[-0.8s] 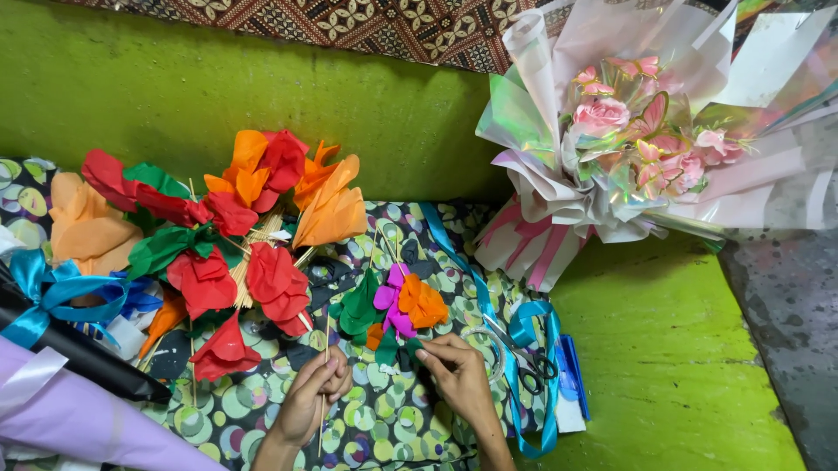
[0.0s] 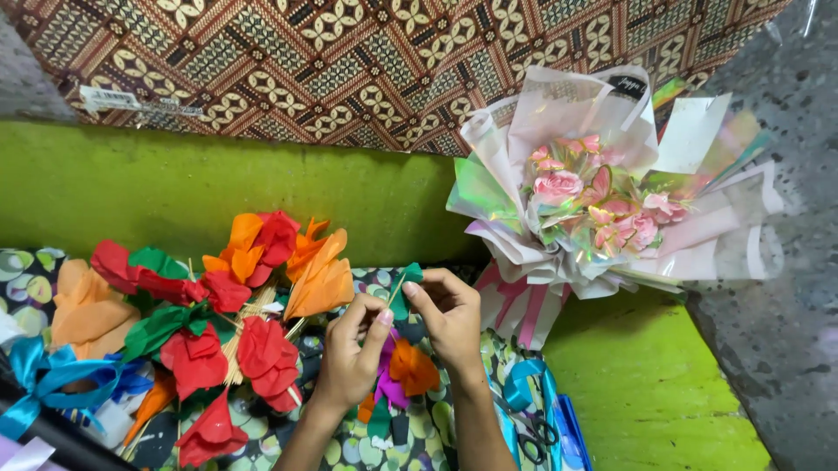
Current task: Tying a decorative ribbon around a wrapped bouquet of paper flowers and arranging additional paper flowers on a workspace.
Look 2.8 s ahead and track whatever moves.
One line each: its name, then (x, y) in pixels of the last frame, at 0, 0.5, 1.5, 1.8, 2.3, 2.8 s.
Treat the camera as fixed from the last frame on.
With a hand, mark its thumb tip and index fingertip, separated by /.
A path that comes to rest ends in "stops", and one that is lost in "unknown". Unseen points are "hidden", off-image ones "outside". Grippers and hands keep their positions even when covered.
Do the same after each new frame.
thin wooden skewer: (389, 304) (404, 272) (410, 279) stops
green paper petal: (410, 276) (424, 260) (426, 257) stops
left hand: (387, 313)/(389, 324) (400, 284)/(400, 298) (408, 289)/(401, 308) stops
right hand: (406, 283)/(408, 286) (425, 263)/(425, 263) (439, 252)/(438, 256) (439, 248)/(438, 251) (432, 246)/(430, 246) (432, 249)/(431, 248)

